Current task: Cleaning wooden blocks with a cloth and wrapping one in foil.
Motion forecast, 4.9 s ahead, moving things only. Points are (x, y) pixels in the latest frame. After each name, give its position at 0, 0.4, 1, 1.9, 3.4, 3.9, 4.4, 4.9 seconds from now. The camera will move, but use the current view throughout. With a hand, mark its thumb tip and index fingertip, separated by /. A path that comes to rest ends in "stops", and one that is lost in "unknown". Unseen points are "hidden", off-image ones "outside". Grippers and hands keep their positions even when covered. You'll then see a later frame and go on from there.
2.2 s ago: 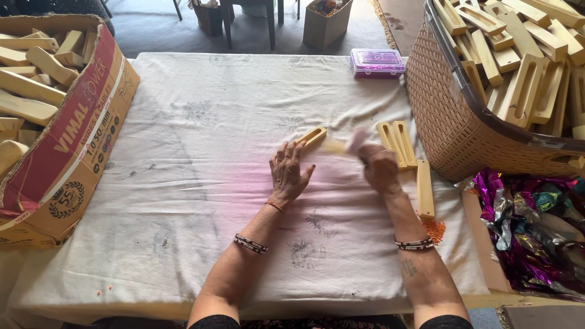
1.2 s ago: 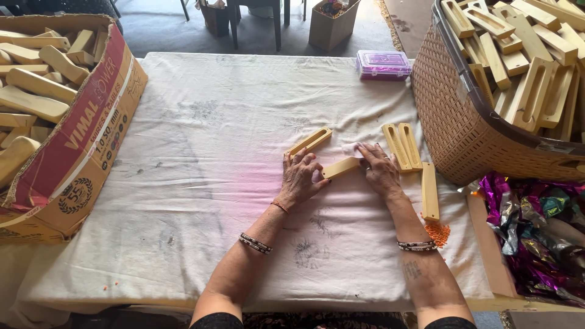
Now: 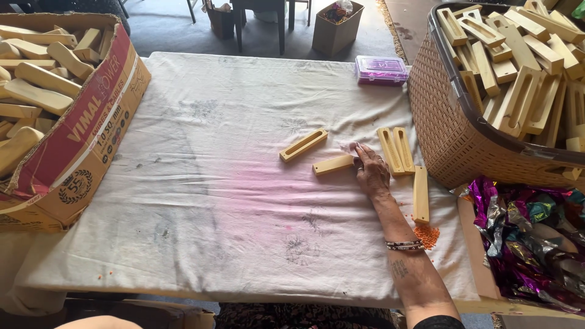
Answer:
small pale pink cloth: (351, 149) (352, 150) (353, 150) (310, 168) (364, 142) (347, 155) (336, 159) (319, 166)
slotted wooden block: (335, 164) (335, 164) (339, 164) (350, 166) (342, 168) (337, 164) (337, 162) (329, 176)
right hand: (358, 160)/(357, 146) (359, 160)/(357, 146) (366, 161)/(361, 148) (333, 170)/(326, 162) (365, 152)/(368, 151) (353, 162)/(357, 154) (350, 163)/(348, 157) (331, 169)/(330, 164)

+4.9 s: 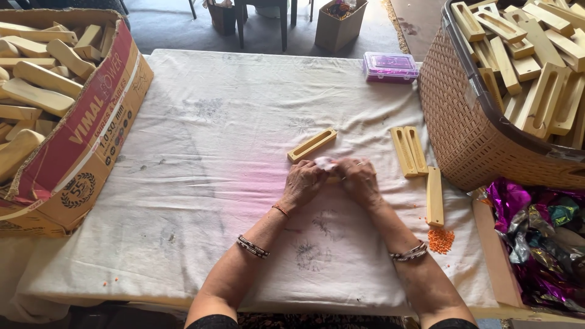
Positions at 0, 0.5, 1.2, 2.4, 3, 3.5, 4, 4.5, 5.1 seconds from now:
small pale pink cloth: (325, 164) (402, 148) (353, 177) (321, 165) (329, 161) (364, 138) (372, 142) (365, 153) (344, 153)
slotted wooden block: (335, 175) (319, 150) (274, 180) stops
slotted wooden block: (403, 151) (398, 139) (333, 165) (346, 163) (341, 166) (341, 168) (343, 165) (340, 169) (337, 170)
left hand: (331, 176)/(325, 170) (310, 165)/(303, 159) (322, 180)/(320, 157) (327, 176)/(319, 170) (320, 172)/(319, 165) (328, 182)/(317, 173) (329, 179)/(319, 170) (323, 177)/(318, 173) (326, 183)/(318, 170)
right hand: (338, 167)/(337, 162) (405, 153)/(413, 148) (363, 179)/(356, 170) (342, 167)/(334, 158) (342, 162)/(339, 158) (365, 154)/(368, 152) (375, 149)/(380, 148) (361, 156)/(363, 151) (353, 159)/(355, 154)

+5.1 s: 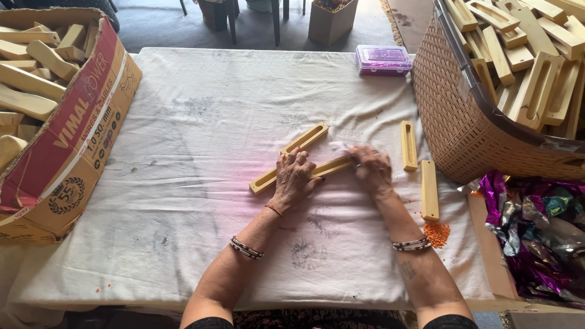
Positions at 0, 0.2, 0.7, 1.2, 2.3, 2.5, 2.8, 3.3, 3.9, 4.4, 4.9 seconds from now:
small pale pink cloth: (340, 149) (359, 136) (361, 144) (378, 141) (356, 151) (355, 132) (326, 156) (311, 157) (317, 160) (312, 163) (329, 151)
slotted wooden block: (333, 166) (337, 167) (339, 164) (311, 145) stops
slotted wooden block: (409, 145) (409, 145) (409, 145) (381, 135) (334, 168) (335, 168) (327, 171) (344, 159) (343, 159) (341, 160) (331, 168)
left hand: (323, 180)/(314, 167) (326, 175)/(316, 173) (325, 179)/(313, 173) (304, 159)/(296, 149) (328, 178)/(313, 171) (323, 171)/(314, 167) (319, 180)/(312, 161) (319, 169)/(314, 163) (326, 181)/(314, 156) (320, 172)/(315, 161) (327, 181)/(315, 168)
right hand: (349, 155)/(351, 149) (358, 149)/(361, 148) (366, 147)/(368, 144) (387, 147)/(393, 141) (358, 153)/(362, 155) (358, 147)/(358, 145) (338, 161)/(340, 156) (324, 163)/(327, 161) (332, 162)/(327, 158) (330, 167)/(328, 160) (340, 156)/(340, 155)

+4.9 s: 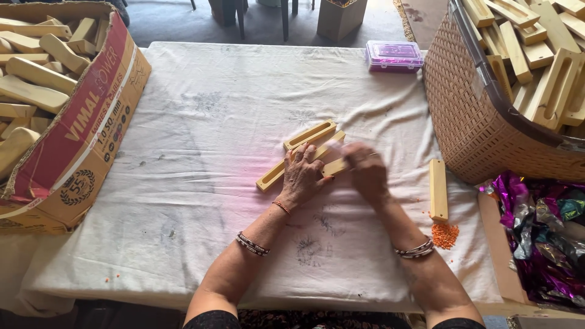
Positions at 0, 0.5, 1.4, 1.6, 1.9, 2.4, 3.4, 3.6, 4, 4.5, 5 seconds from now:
small pale pink cloth: (336, 148) (402, 141) (369, 155) (357, 163) (347, 161) (352, 152) (327, 163) (363, 153) (371, 139) (369, 148) (357, 148)
slotted wooden block: (338, 165) (348, 160) (329, 144) stops
slotted wooden block: (439, 190) (439, 190) (359, 171) (355, 170) (345, 170) (348, 166) (357, 163) (346, 167) (348, 168) (350, 166) (344, 165)
left hand: (333, 179)/(321, 165) (331, 177)/(319, 164) (333, 181)/(331, 159) (334, 180)/(331, 158) (336, 181)/(323, 162) (337, 183)/(324, 169) (331, 168)/(324, 158) (329, 166)/(323, 164) (336, 180)/(321, 166) (332, 178)/(321, 173) (331, 179)/(322, 164)
right hand: (347, 154)/(347, 153) (404, 147)/(415, 142) (380, 152)/(377, 146) (372, 163)/(367, 156) (358, 162)/(352, 155) (363, 157)/(361, 152) (346, 163)/(338, 158) (371, 155)/(361, 150) (374, 153)/(371, 148) (379, 153)/(376, 145) (368, 156)/(364, 149)

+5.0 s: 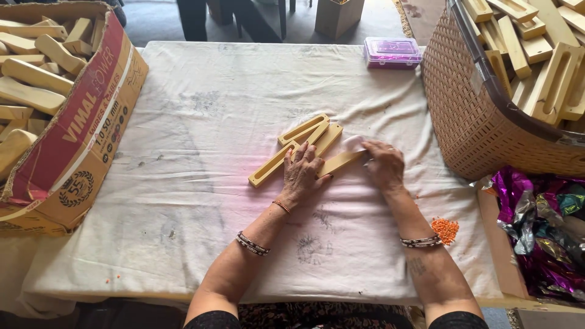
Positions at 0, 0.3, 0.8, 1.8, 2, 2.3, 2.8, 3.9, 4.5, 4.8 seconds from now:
small pale pink cloth: (356, 144) (315, 161) (358, 135) (368, 148) (347, 149) (322, 156) (341, 141) (359, 134) (372, 131) (323, 149)
left hand: (330, 175)/(320, 160) (331, 175)/(320, 158) (328, 167)/(317, 168) (327, 171)/(319, 152) (331, 177)/(320, 155) (333, 173)/(321, 161) (327, 163)/(320, 156) (331, 176)/(318, 157) (330, 171)/(318, 167) (328, 166)/(325, 158)
right hand: (367, 152)/(362, 145) (335, 161)/(330, 154) (364, 145)/(361, 140) (374, 151)/(367, 143) (367, 153)/(360, 144) (337, 166)/(336, 154) (352, 149)/(347, 144) (366, 145)/(361, 133) (373, 146)/(375, 137) (338, 164)/(333, 151)

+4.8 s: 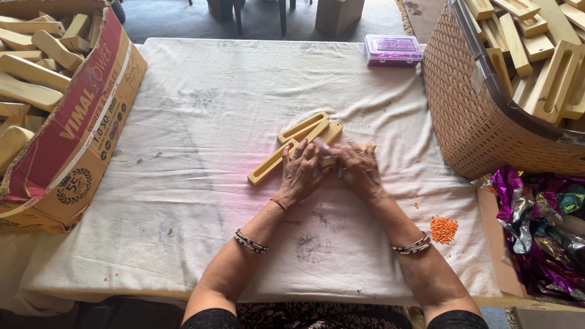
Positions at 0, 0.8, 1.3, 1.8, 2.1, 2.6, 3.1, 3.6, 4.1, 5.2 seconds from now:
small pale pink cloth: (323, 148) (351, 139) (366, 125) (352, 131) (331, 155) (318, 155) (354, 132) (363, 135) (375, 144) (428, 141)
slotted wooden block: (328, 136) (328, 136) (324, 140) (338, 152) (334, 165) (349, 156) (340, 168) (347, 164) stops
slotted wooden block: (349, 155) (348, 153) (373, 138) (383, 137) stops
left hand: (328, 165)/(325, 157) (326, 171)/(312, 147) (313, 158)/(313, 152) (322, 169)/(317, 156) (332, 176)/(318, 160) (328, 162)/(320, 162) (326, 161)/(319, 165) (334, 179)/(319, 165) (332, 177)/(320, 165) (323, 168)/(320, 156)
right hand: (338, 163)/(333, 150) (362, 150)/(360, 142) (376, 142)/(380, 128) (361, 144)/(364, 134) (339, 162)/(335, 149) (340, 159)/(331, 149) (361, 148)/(361, 138) (371, 148)/(370, 141) (378, 142)/(380, 140) (378, 153)/(391, 133)

